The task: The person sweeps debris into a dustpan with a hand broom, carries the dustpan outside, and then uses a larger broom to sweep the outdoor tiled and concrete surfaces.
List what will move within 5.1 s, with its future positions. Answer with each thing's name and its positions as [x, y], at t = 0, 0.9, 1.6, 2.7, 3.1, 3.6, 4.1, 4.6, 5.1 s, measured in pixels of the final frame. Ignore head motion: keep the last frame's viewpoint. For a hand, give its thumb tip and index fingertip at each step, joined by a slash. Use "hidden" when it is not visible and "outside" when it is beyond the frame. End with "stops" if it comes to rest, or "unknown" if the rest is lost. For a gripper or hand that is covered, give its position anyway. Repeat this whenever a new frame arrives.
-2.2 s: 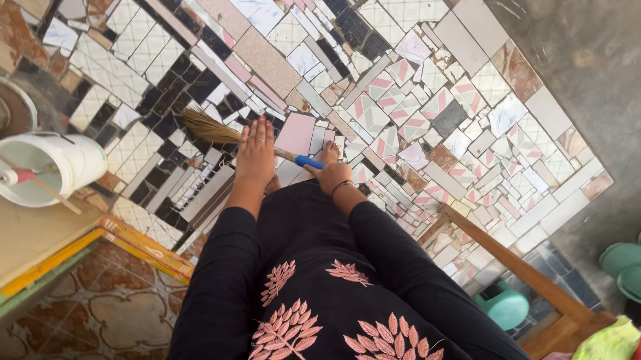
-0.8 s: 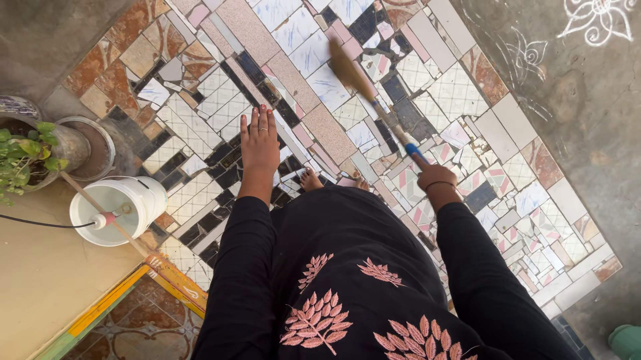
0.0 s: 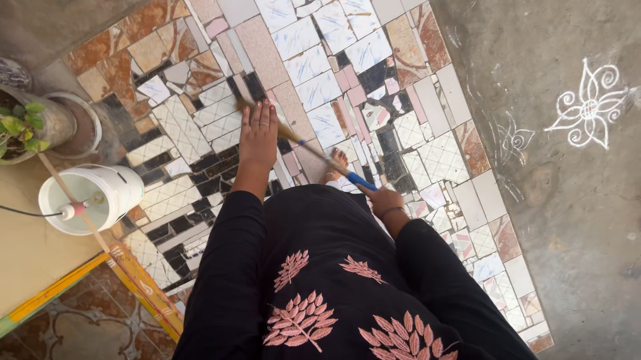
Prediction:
grass broom with blue handle: [303, 144] [291, 81] outside outside outside [453, 73] outside [443, 81] [566, 93]
left hand: [270, 135]/[272, 106] [296, 49]/[293, 11] outside outside outside outside outside outside [531, 21]/[553, 30]
right hand: [373, 199]/[358, 184] [345, 113]/[328, 104] [373, 28]/[373, 6] [512, 13]/outside [495, 74]/[515, 77] [417, 47]/[418, 51] outside [444, 47]/[440, 52] [479, 105]/[478, 112]

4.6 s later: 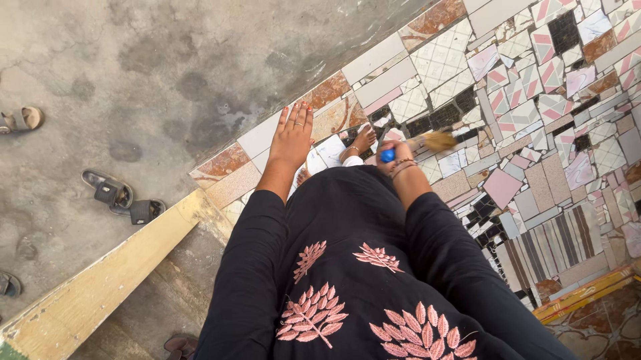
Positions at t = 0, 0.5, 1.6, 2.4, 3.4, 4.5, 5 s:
grass broom with blue handle: [418, 145] outside outside outside outside outside outside
left hand: [315, 141]/[310, 109] [376, 80]/[385, 51] outside outside outside outside outside
right hand: [380, 142]/[387, 146] [445, 104]/[453, 105] [469, 52]/[478, 61] [540, 54]/[541, 58] outside outside outside

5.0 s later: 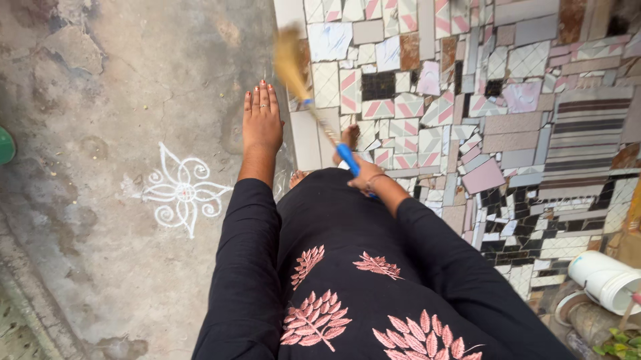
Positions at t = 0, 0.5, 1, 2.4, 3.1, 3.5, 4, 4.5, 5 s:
grass broom with blue handle: [312, 110] outside [330, 66] outside outside outside outside outside outside
left hand: [284, 119]/[270, 86] [340, 87]/[334, 48] [334, 66]/[331, 29] outside outside outside outside outside outside
right hand: [352, 183]/[355, 149] [422, 95]/[445, 60] [387, 101]/[372, 84] outside outside outside outside outside outside

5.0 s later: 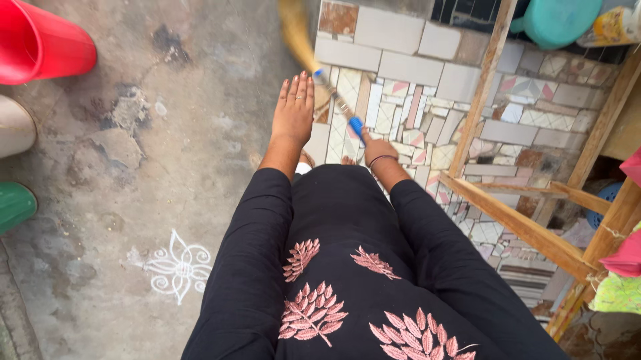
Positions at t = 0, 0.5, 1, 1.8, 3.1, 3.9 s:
grass broom with blue handle: [322, 78] [267, 12] [216, 95] [284, 306] outside outside
left hand: [303, 109]/[309, 78] [227, 108]/[201, 74] [211, 172]/[175, 159] [289, 318]/[271, 329] outside outside
right hand: [371, 151]/[364, 125] [342, 95]/[331, 61] [304, 114]/[276, 91] [281, 265]/[278, 276] outside outside

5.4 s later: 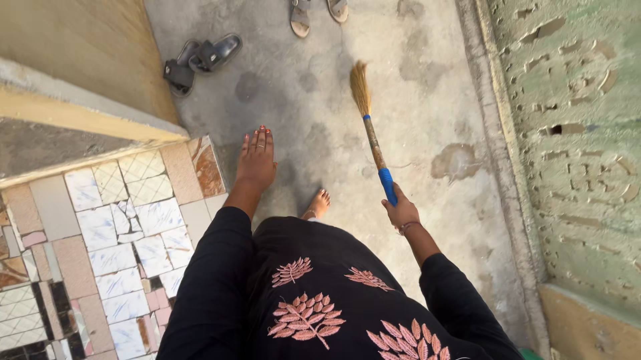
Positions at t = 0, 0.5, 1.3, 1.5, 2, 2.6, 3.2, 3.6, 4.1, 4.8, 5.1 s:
grass broom with blue handle: [370, 130] outside outside outside outside outside outside outside outside outside outside
left hand: [273, 161]/[265, 129] [299, 29]/outside outside outside outside outside outside outside outside outside outside
right hand: [384, 200]/[394, 182] [385, 33]/[400, 22] outside outside outside outside outside outside outside outside outside

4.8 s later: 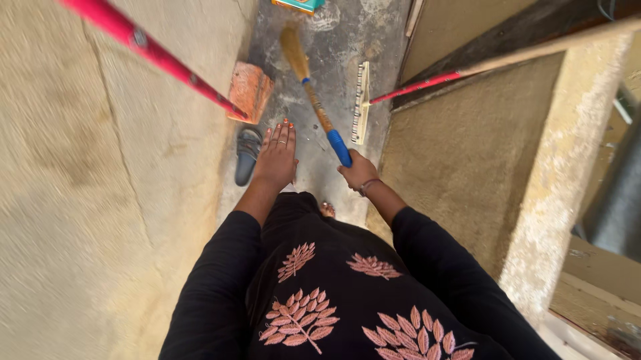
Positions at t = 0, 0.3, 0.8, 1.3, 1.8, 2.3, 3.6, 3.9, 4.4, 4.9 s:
grass broom with blue handle: [311, 93] [292, 77] [386, 45] [409, 10] [378, 35] [338, 171] [396, 61] [379, 106] [333, 203] [283, 238]
floor squeegee with red and wooden handle: [456, 75] [456, 75] [456, 75] [456, 75] [456, 75] [463, 68] outside stops
left hand: [296, 160]/[290, 125] [280, 112]/[284, 77] [293, 35]/[301, 9] outside [436, 8]/outside [472, 81]/[485, 74] outside [423, 37]/[434, 31] [390, 151]/[423, 169] [361, 193]/[389, 217]
right hand: [340, 168]/[346, 153] [337, 135]/[330, 114] [385, 112]/[391, 96] [390, 74]/[392, 66] [353, 122]/[354, 123] [253, 222]/[255, 228] [341, 100]/[349, 114] [319, 139]/[331, 143] [265, 171]/[275, 183] [218, 251]/[233, 245]

